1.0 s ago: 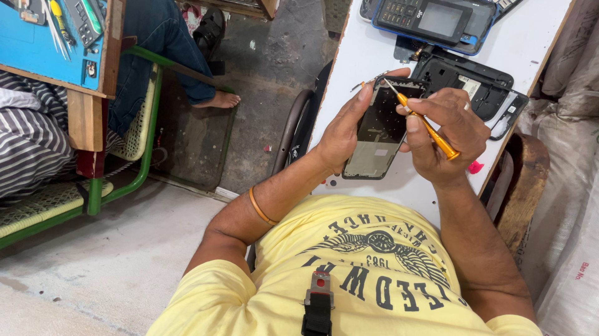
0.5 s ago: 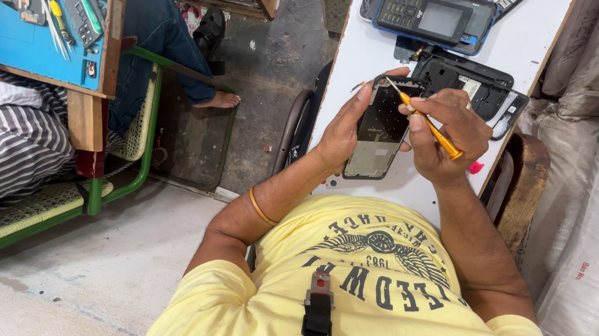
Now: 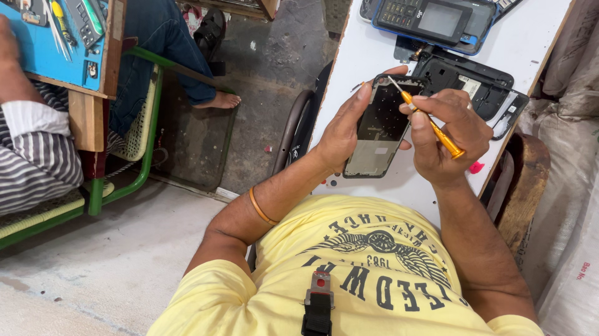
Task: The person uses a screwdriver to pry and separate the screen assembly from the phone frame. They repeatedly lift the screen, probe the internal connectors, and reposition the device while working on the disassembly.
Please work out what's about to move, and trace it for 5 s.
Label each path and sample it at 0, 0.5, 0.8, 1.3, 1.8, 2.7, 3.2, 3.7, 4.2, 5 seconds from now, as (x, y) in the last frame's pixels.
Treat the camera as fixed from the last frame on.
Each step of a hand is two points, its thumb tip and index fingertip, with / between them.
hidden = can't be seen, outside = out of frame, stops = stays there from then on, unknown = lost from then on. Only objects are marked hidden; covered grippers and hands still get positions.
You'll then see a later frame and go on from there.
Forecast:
black and silver smartphone frame: (379, 127) (372, 113) (371, 114) (371, 115) (373, 118) (361, 93) (335, 62) (367, 93) (373, 116) (352, 81)
orange precision screwdriver: (429, 120) (447, 117) (444, 105) (439, 109) (436, 110) (427, 120) (400, 131) (379, 149) (397, 128) (375, 153)
left hand: (361, 83)/(403, 70) (345, 70)/(388, 50) (341, 69)/(380, 51) (342, 71)/(383, 53) (345, 75)/(387, 54) (332, 65)/(366, 34) (291, 28)/(350, 11) (339, 47)/(382, 30) (360, 69)/(400, 65) (313, 40)/(364, 22)
right hand: (420, 110)/(418, 99) (439, 105)/(438, 93) (438, 98)/(440, 84) (428, 101)/(429, 88) (425, 102)/(426, 89) (413, 106)/(412, 98) (381, 128)/(378, 124) (365, 153)/(358, 146) (386, 131)/(381, 120) (364, 151)/(358, 141)

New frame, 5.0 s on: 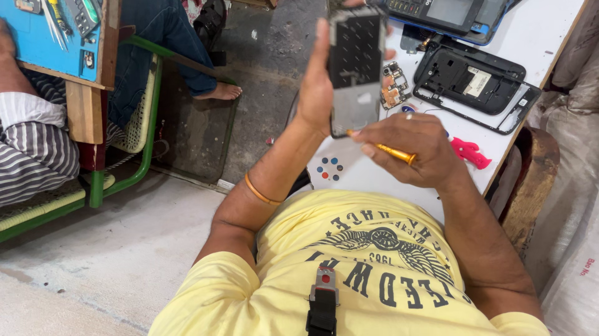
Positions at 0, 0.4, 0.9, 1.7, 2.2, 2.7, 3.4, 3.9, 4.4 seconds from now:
black and silver smartphone frame: (356, 73) (348, 71) (330, 73) (423, 38) (401, 54) (372, 53) (378, 59) (370, 54) (369, 55)
orange precision screwdriver: (379, 147) (415, 113) (433, 94) (457, 93) (424, 110) (442, 96) (452, 97) (448, 113) (404, 131)
left hand: (317, 30)/(369, 11) (303, 30)/(352, 5) (281, 35)/(340, 20) (372, 85)/(380, 93) (389, 106)/(373, 42) (333, 57)/(385, 53) (342, 59)/(394, 61) (337, 57)/(386, 51) (333, 56)/(385, 50)
right hand: (368, 145)/(361, 135) (407, 113)/(403, 103) (418, 100)/(415, 88) (444, 74)/(430, 88) (397, 105)/(415, 108) (420, 109)/(427, 91) (447, 101)/(447, 89) (460, 121)/(432, 101) (405, 122)/(390, 121)

